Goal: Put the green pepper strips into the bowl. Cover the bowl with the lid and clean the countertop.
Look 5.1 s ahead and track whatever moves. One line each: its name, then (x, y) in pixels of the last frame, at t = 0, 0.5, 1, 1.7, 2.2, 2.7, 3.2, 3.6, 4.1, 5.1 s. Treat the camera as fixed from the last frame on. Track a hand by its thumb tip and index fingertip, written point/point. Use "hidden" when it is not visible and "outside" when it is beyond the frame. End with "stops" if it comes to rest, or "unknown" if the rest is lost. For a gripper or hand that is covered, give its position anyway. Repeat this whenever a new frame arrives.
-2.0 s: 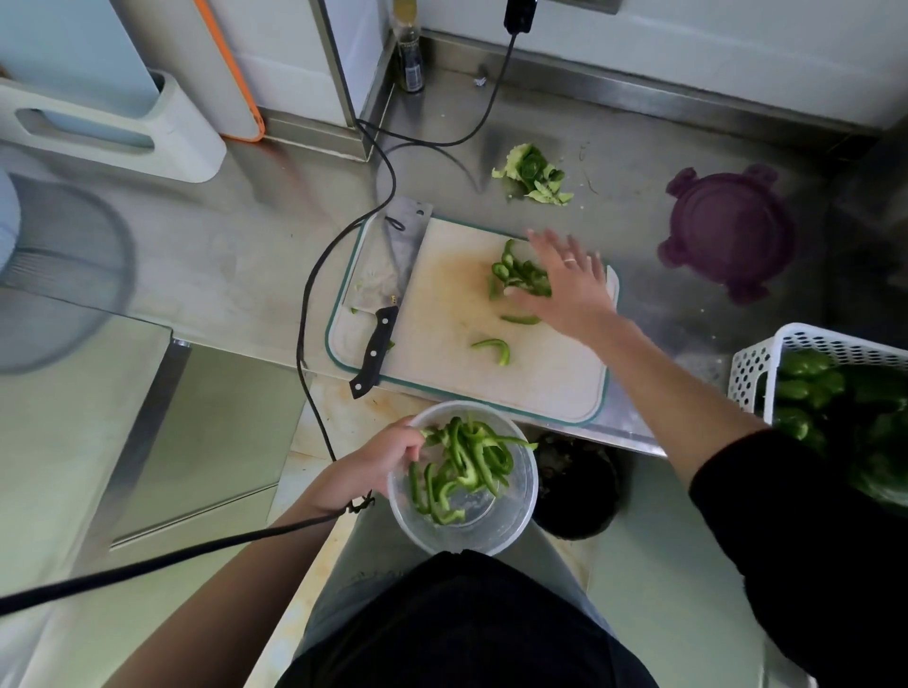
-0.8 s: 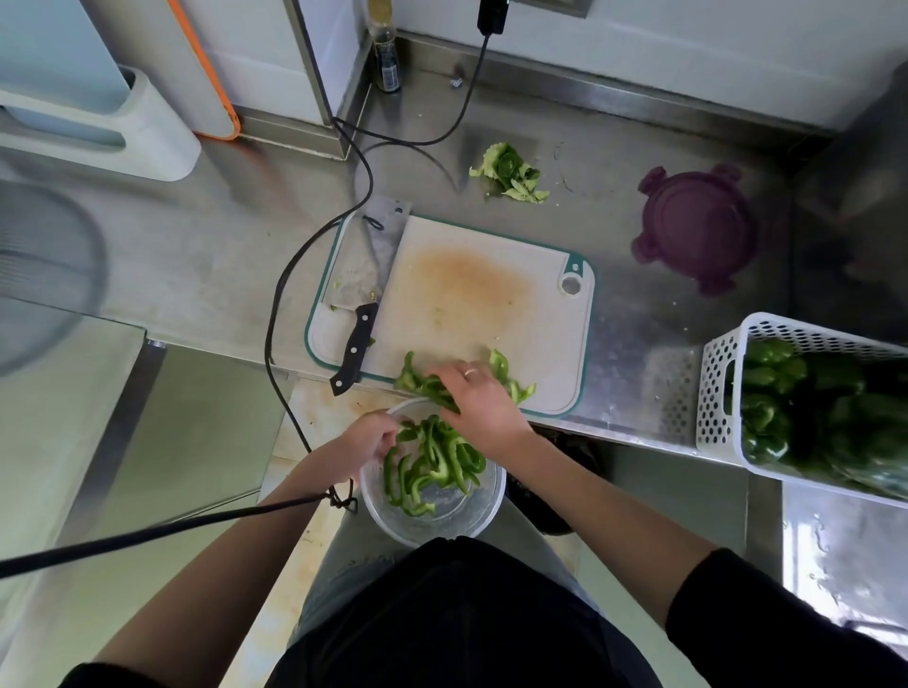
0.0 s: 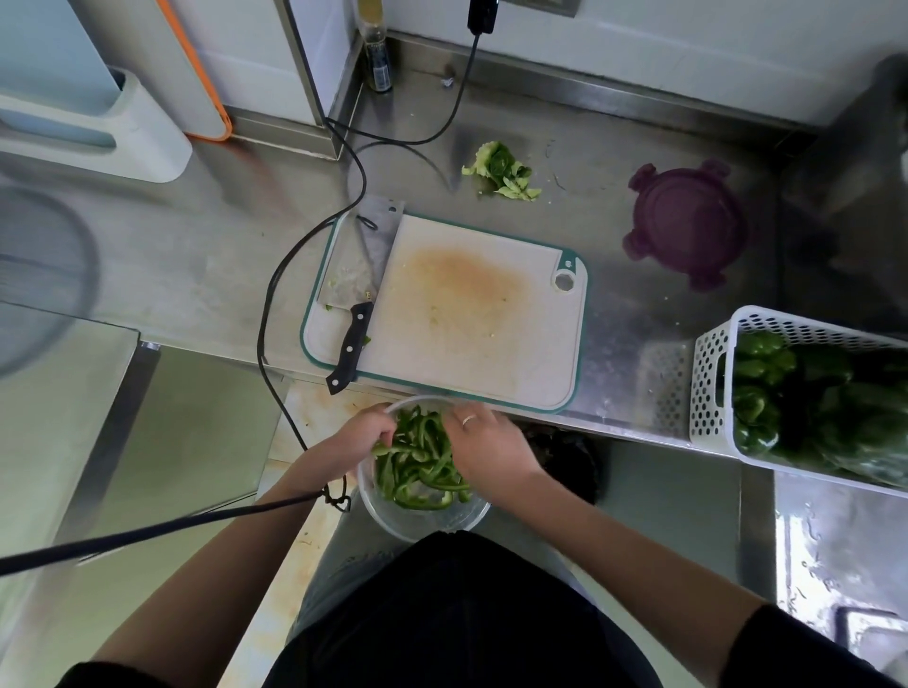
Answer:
clear plastic bowl: (424, 470) (429, 470) (428, 469) (479, 347) (500, 261) (499, 259) (497, 266) (501, 262) (499, 251) (498, 253)
purple lid: (688, 221) (688, 221) (688, 221) (688, 221) (688, 221) (688, 221) (672, 212) (537, 180) (496, 262) (493, 271)
green pepper strips: (421, 457) (422, 464) (414, 467) (477, 354) (497, 266) (496, 260) (494, 265) (488, 264) (498, 250) (496, 257)
left hand: (384, 440)/(391, 424) (387, 443)/(402, 426) (394, 442)/(401, 436) (420, 356)/(420, 357) (437, 245)/(441, 265) (453, 204)/(427, 242) (427, 211)/(418, 223) (443, 116)/(481, 171) (433, 231)/(411, 246) (483, 204)/(465, 201)
right hand: (463, 440)/(449, 412) (469, 464)/(446, 419) (437, 456)/(395, 435) (546, 340)/(541, 317) (557, 270)/(559, 268) (620, 236)/(646, 231) (628, 211)/(639, 208) (631, 206)/(612, 234) (584, 283)/(569, 280) (526, 202)/(536, 217)

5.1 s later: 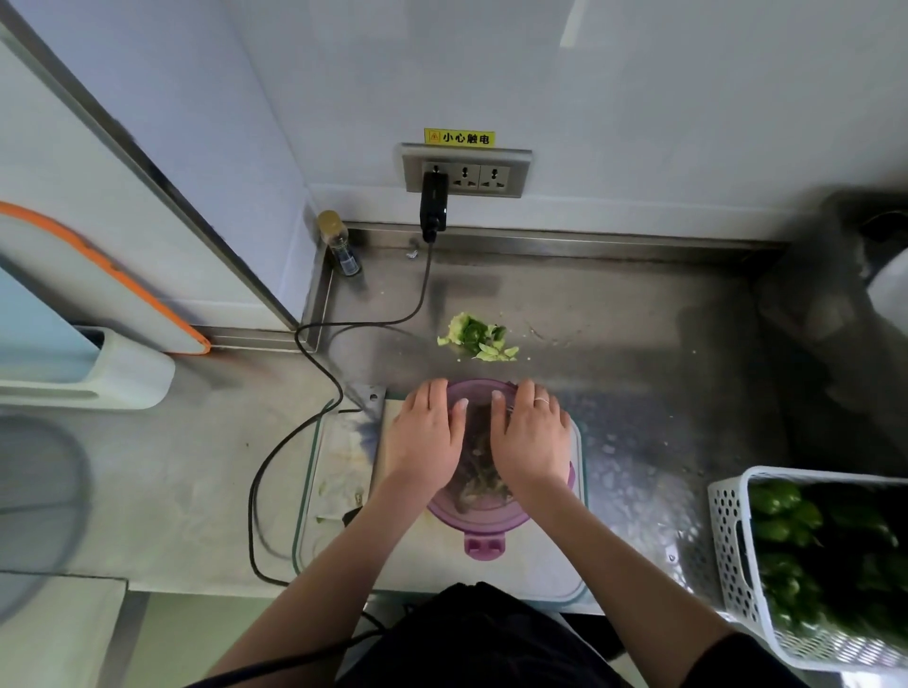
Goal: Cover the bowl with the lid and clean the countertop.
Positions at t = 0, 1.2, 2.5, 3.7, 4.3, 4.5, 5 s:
clear plastic bowl: (481, 461) (507, 463) (493, 476) (509, 454) (541, 399) (555, 381) (596, 312)
purple lid: (481, 455) (506, 455) (492, 471) (509, 446) (546, 359) (562, 340) (597, 300)
green pepper strips: (480, 465) (508, 467) (493, 479) (510, 458) (536, 414) (553, 394) (596, 308)
left hand: (459, 397)/(442, 387) (493, 409)/(474, 373) (470, 419)/(451, 400) (453, 406)/(470, 417) (492, 345)/(504, 384) (525, 347)/(517, 342) (559, 321)/(549, 278)
right hand: (502, 390)/(515, 392) (542, 395)/(551, 384) (554, 428)/(548, 432) (574, 442)/(563, 421) (619, 348)/(580, 364) (618, 336)/(588, 356) (641, 313)/(650, 304)

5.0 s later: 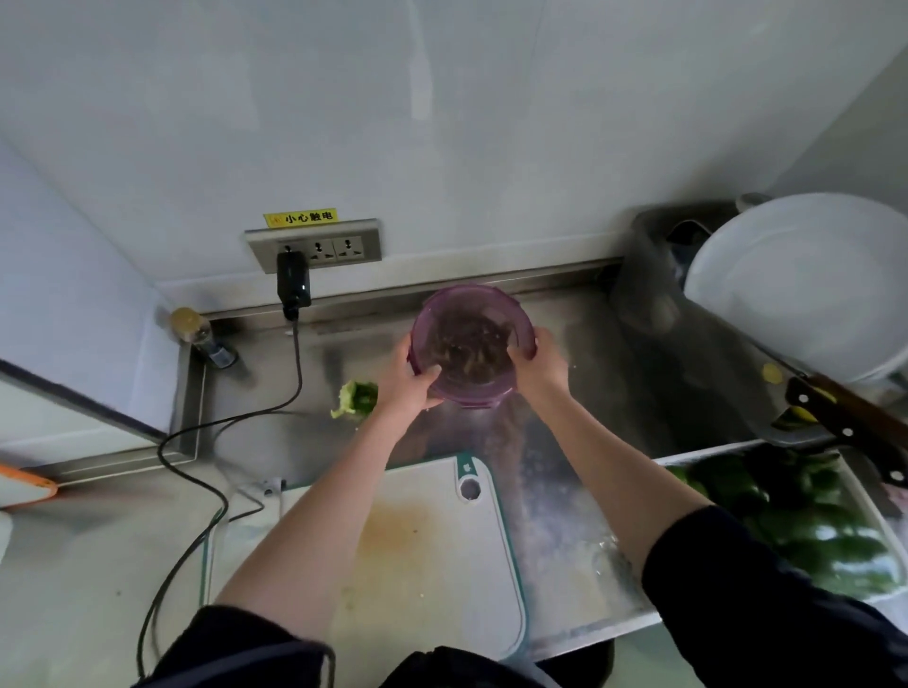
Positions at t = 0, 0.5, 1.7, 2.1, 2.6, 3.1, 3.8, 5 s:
clear plastic bowl: (472, 353) (465, 337) stops
purple lid: (472, 342) (466, 321) stops
green pepper strips: (471, 350) (462, 331) stops
black-handled cleaver: hidden hidden (376, 525) (255, 654) (499, 525) (523, 545) (277, 557) (482, 554)
left hand: (442, 369)/(425, 330) (396, 370)/(400, 332) outside/(253, 681) outside (210, 686)/(196, 656) (249, 651)/(188, 648) (251, 650)/(191, 643) (340, 660)/(265, 554)
right hand: (514, 345)/(522, 334) (466, 345)/(461, 313) (384, 596)/(382, 606) outside (504, 582)/(507, 610) (534, 599)/(541, 627) (318, 605)/(339, 609) (521, 587)/(503, 637)

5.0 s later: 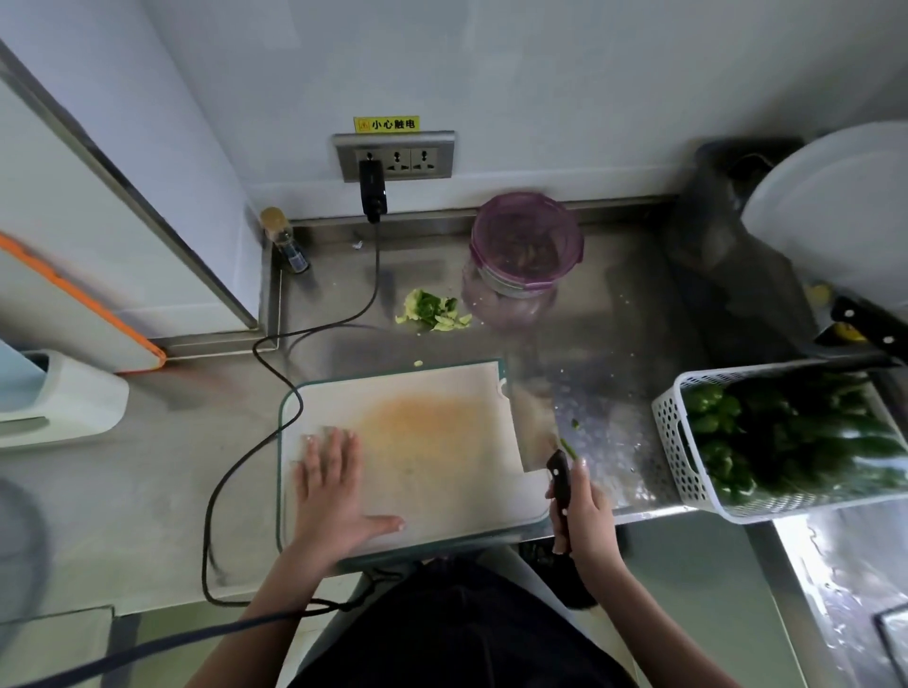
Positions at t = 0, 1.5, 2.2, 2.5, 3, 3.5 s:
black-handled cleaver: (538, 433) (445, 360) (447, 383) (417, 332) (446, 354) (498, 388)
white cutting board with green rim: (411, 462) (250, 476) stops
green pepper core and scraps: (433, 312) (443, 308) (447, 304) (450, 302) (482, 320) (590, 403)
left hand: (408, 514)/(343, 428) (239, 536)/(173, 450) (233, 536)/(172, 450) (235, 535)/(174, 452) (237, 534)/(179, 447) (222, 525)/(183, 468)
right hand: (570, 462)/(551, 500) (455, 403)/(470, 401) (444, 424)/(460, 431) (403, 380)/(417, 391) (433, 378)/(445, 382) (456, 420)/(454, 439)

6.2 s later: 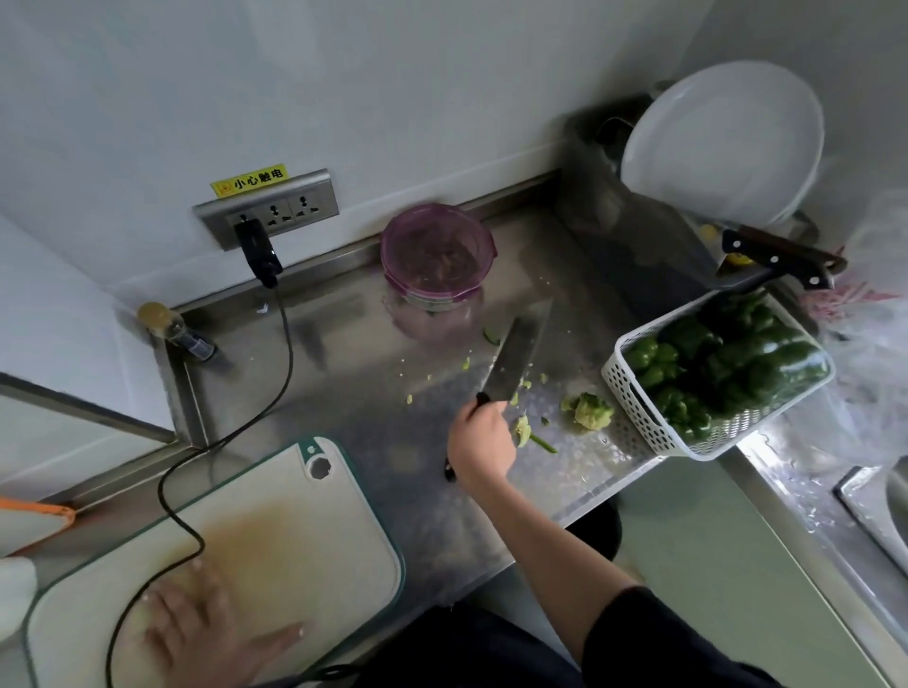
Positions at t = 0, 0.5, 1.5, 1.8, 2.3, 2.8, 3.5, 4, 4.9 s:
black-handled cleaver: (511, 362) (485, 346) (492, 397) (429, 385) (475, 405) (475, 420) (520, 407) (438, 390) (575, 460)
white cutting board with green rim: (224, 582) (272, 556) (305, 523) (309, 528) (310, 525) (277, 550) (266, 555) (268, 553) (307, 530)
green pepper core and scraps: (586, 413) (586, 413) (586, 413) (586, 413) (586, 413) (586, 413) (580, 411) (580, 411) (620, 446)
left hand: (301, 598)/(254, 572) (347, 581)/(241, 513) (387, 553)/(287, 473) (329, 534)/(305, 508) (378, 490)/(371, 437) (360, 534)/(345, 462) (353, 538)/(331, 464) (353, 537)/(337, 465) (398, 512)/(377, 447)
right hand: (480, 397)/(499, 407) (460, 393)/(475, 396) (463, 436)/(473, 448) (416, 432)/(431, 440) (493, 448)/(503, 450) (479, 446)/(492, 439) (516, 456)/(527, 458) (452, 432)/(464, 440) (560, 505)/(569, 522)

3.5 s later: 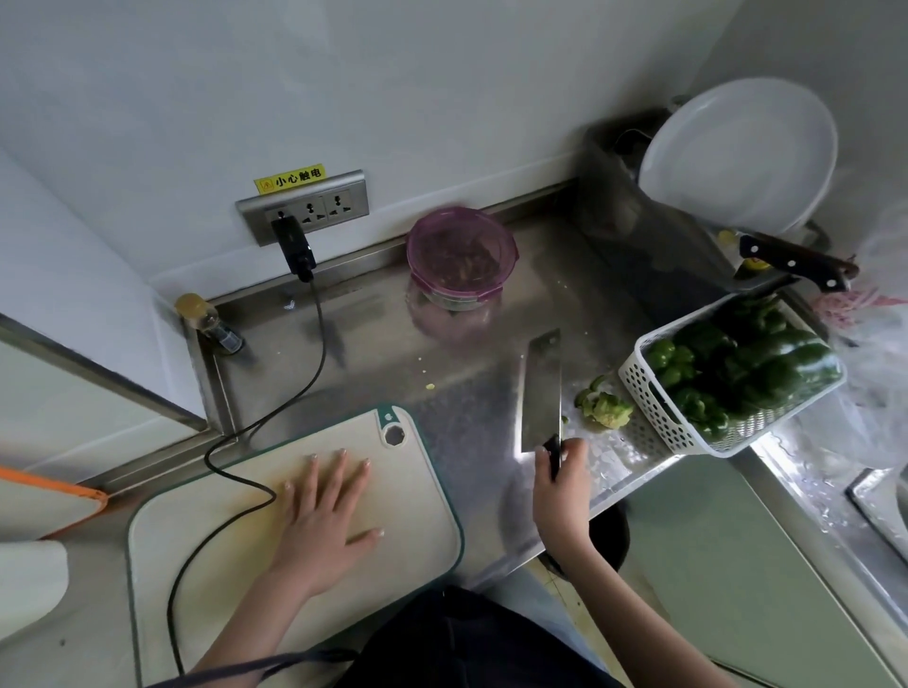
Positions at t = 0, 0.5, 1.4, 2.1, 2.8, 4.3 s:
black-handled cleaver: (543, 401) (464, 384) (597, 454) (634, 492) (595, 443) (667, 526)
white cutting board with green rim: (295, 542) (299, 540) (334, 520) stops
green pepper core and scraps: (602, 407) (603, 406) (642, 440) (681, 462) (656, 455) hidden
left hand: (380, 528)/(357, 456) (381, 526)/(363, 457) (422, 504)/(401, 440) stops
right hand: (540, 449)/(550, 452) (477, 426)/(488, 433) (583, 499)/(592, 514) (615, 543)/(622, 558) (583, 480)/(593, 496) (644, 573)/(650, 593)

